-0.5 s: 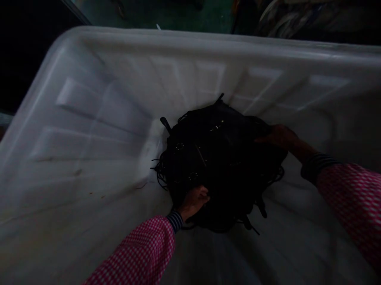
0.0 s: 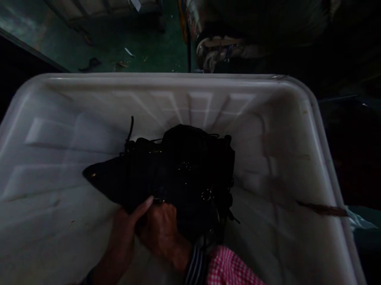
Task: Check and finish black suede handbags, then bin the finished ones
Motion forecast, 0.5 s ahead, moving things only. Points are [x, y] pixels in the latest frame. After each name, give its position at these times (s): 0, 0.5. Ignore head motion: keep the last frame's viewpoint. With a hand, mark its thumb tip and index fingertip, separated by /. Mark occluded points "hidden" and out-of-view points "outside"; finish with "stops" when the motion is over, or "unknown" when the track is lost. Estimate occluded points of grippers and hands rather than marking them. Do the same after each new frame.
stack of black suede handbags: [158, 184] [128, 195]
left hand: [152, 200]/[146, 191] [132, 205]/[123, 198]
right hand: [138, 223]/[140, 218] [121, 253]/[125, 236]

